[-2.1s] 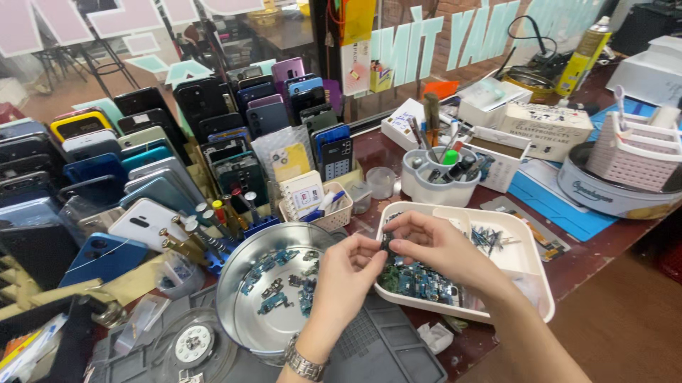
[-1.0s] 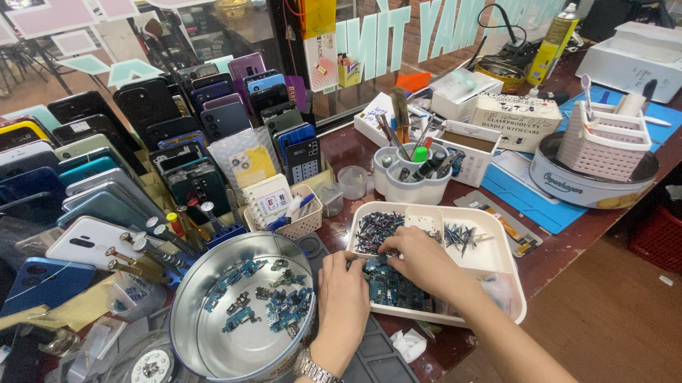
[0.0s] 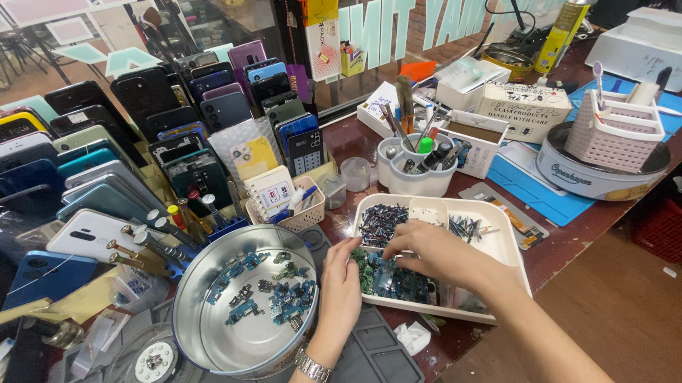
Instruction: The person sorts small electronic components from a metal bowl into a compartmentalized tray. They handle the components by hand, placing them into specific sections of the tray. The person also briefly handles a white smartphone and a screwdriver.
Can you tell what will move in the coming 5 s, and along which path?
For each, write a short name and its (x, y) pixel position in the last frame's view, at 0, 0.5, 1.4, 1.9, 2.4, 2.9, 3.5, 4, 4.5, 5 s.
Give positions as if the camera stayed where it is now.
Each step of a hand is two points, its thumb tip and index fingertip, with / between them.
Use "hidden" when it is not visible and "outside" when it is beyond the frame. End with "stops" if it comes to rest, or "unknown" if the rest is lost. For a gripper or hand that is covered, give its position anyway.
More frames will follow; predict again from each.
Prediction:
small dark green circuit boards: hidden hidden hidden hidden (235, 286) (284, 258) (354, 254) (385, 249) hidden hidden
left hand: (350, 262)/(358, 241) (353, 261)/(358, 240) (209, 265)/(217, 252) (191, 266)/(197, 243) (217, 274)/(219, 262) (265, 271)/(270, 264) (344, 256)/(342, 247) (378, 248)/(379, 239) (361, 273)/(369, 253) (301, 244)/(310, 227)
right hand: (399, 267)/(387, 259) (392, 257)/(383, 251) (254, 295)/(245, 282) (246, 322)/(235, 300) (246, 301)/(246, 284) (293, 253)/(292, 252) (370, 254)/(371, 249) (393, 253)/(385, 242) (389, 261)/(382, 249) (337, 244)/(333, 237)

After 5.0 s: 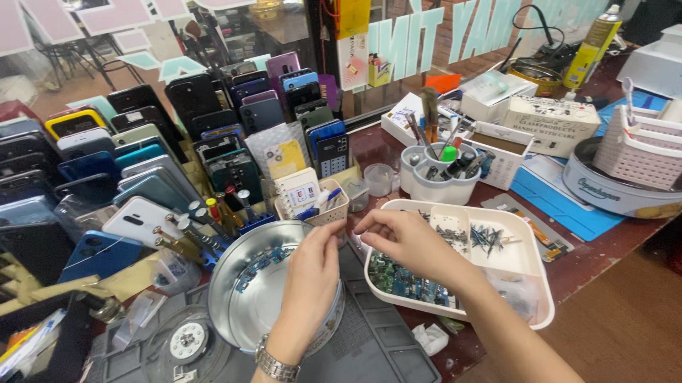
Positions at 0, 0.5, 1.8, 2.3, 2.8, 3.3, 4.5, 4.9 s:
small black and silver circuit board: hidden hidden (289, 291) (294, 257) (386, 247) (417, 256) hidden hidden
left hand: (332, 239)/(340, 224) (284, 277)/(286, 270) (279, 294)/(281, 284) (283, 256)/(286, 253) (376, 244)/(372, 241) (399, 253)/(405, 245) (364, 243)/(365, 221) (253, 248)/(261, 239)
right hand: (365, 241)/(361, 235) (312, 287)/(305, 280) (299, 301)/(292, 283) (301, 258)/(298, 252) (403, 248)/(396, 243) (433, 264)/(428, 254) (378, 236)/(379, 235) (302, 255)/(295, 250)

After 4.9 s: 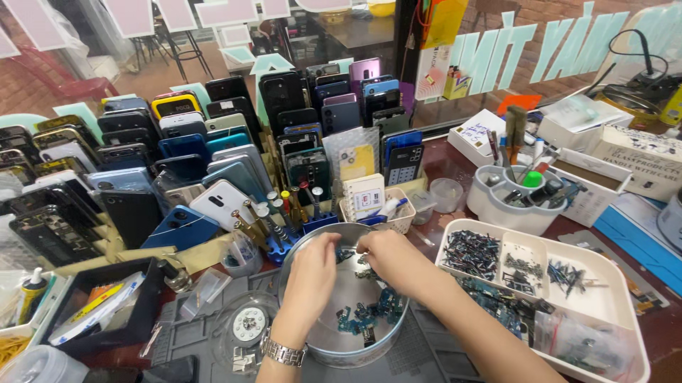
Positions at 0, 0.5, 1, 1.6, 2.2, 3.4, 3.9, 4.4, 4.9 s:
small green circuit boards: (365, 269) (355, 271) (350, 269) (351, 247) (350, 255) (443, 275) hidden hidden hidden
left hand: (331, 242)/(336, 234) (334, 256)/(339, 251) (335, 258)/(338, 251) (343, 255)/(346, 238) (339, 249)/(344, 245) (435, 292)/(444, 288) (352, 247)/(360, 243) (313, 261)/(316, 255) (314, 249)/(315, 247)
right hand: (369, 256)/(362, 251) (368, 279)/(355, 253) (360, 275)/(354, 260) (362, 247)/(362, 239) (360, 253)/(357, 246) (455, 281)/(459, 269) (395, 258)/(395, 247) (343, 263)/(339, 252) (338, 264)/(332, 243)

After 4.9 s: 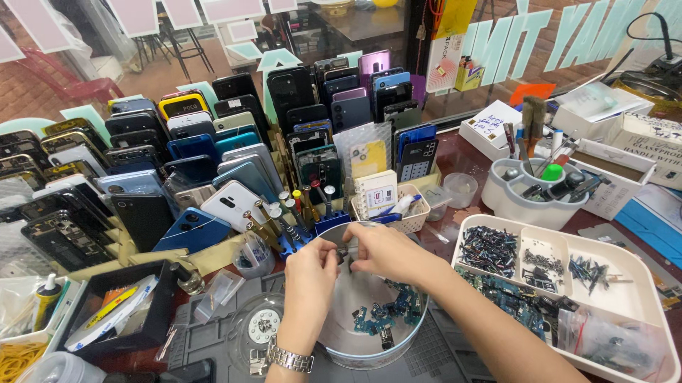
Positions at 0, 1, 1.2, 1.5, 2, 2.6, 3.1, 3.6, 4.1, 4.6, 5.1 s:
small blue circuit board: hidden hidden hidden hidden hidden hidden hidden hidden (363, 249) (438, 254) (513, 273)
left hand: (333, 251)/(333, 248) (342, 256)/(343, 246) (349, 269)/(353, 264) (342, 255)/(348, 251) (342, 255)/(347, 248) (339, 254)/(340, 242) (347, 254)/(346, 253) (328, 239)/(327, 239) (353, 249)/(353, 240) (431, 261)/(429, 245) (501, 278)/(496, 268)
right hand: (358, 266)/(351, 244) (386, 311)/(382, 299) (386, 323)/(377, 320) (381, 341)/(372, 345) (403, 313)/(401, 310) (372, 288)/(368, 275) (381, 261)/(374, 256) (378, 284)/(371, 269) (373, 254)/(372, 243) (452, 260)/(444, 249) (521, 279)/(521, 271)

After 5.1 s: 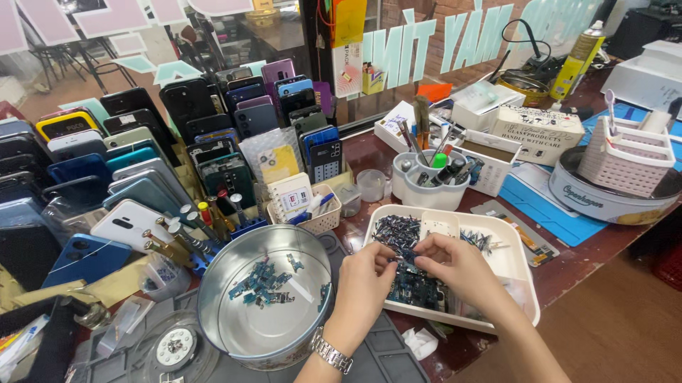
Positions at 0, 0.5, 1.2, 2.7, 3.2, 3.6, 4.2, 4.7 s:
small teal circuit boards: hidden hidden hidden (264, 262) (259, 252) (258, 260) (318, 255) (404, 259)
left hand: (395, 263)/(391, 255) (396, 266)/(395, 258) (324, 248)/(328, 238) (258, 273)/(262, 258) (252, 257)/(253, 249) (248, 254)/(252, 250) (307, 260)/(312, 245) (394, 256)/(399, 248)
right hand: (416, 262)/(417, 254) (428, 262)/(426, 253) (344, 252)/(342, 241) (269, 263)/(271, 252) (263, 260)/(263, 240) (264, 255)/(263, 236) (326, 251)/(320, 240) (411, 265)/(405, 252)

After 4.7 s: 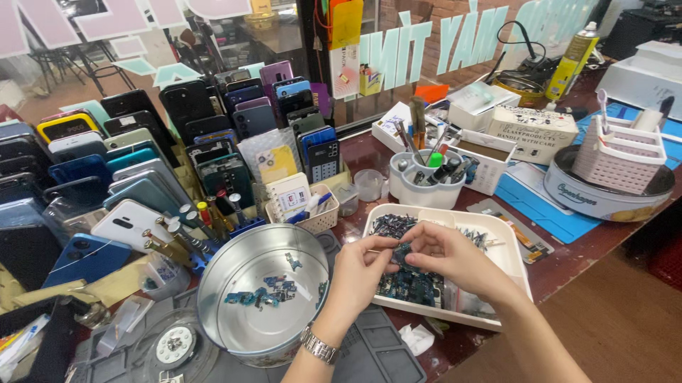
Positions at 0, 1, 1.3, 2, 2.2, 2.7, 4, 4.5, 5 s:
small blue circuit boards: hidden hidden hidden (262, 277) (263, 270) (250, 251) (392, 253) (394, 264) hidden
left hand: (391, 250)/(397, 242) (303, 239)/(305, 230) (248, 257)/(252, 253) (248, 255)/(249, 249) (249, 265)/(251, 256) (240, 253)/(238, 245) (377, 255)/(381, 245) (391, 279)/(382, 254) (403, 287)/(387, 249)
right hand: (408, 259)/(402, 246) (334, 256)/(335, 246) (281, 274)/(276, 266) (265, 268)/(268, 264) (270, 265)/(270, 259) (280, 287)/(280, 278) (404, 258)/(406, 254) (408, 263)/(406, 254) (412, 272)/(407, 257)

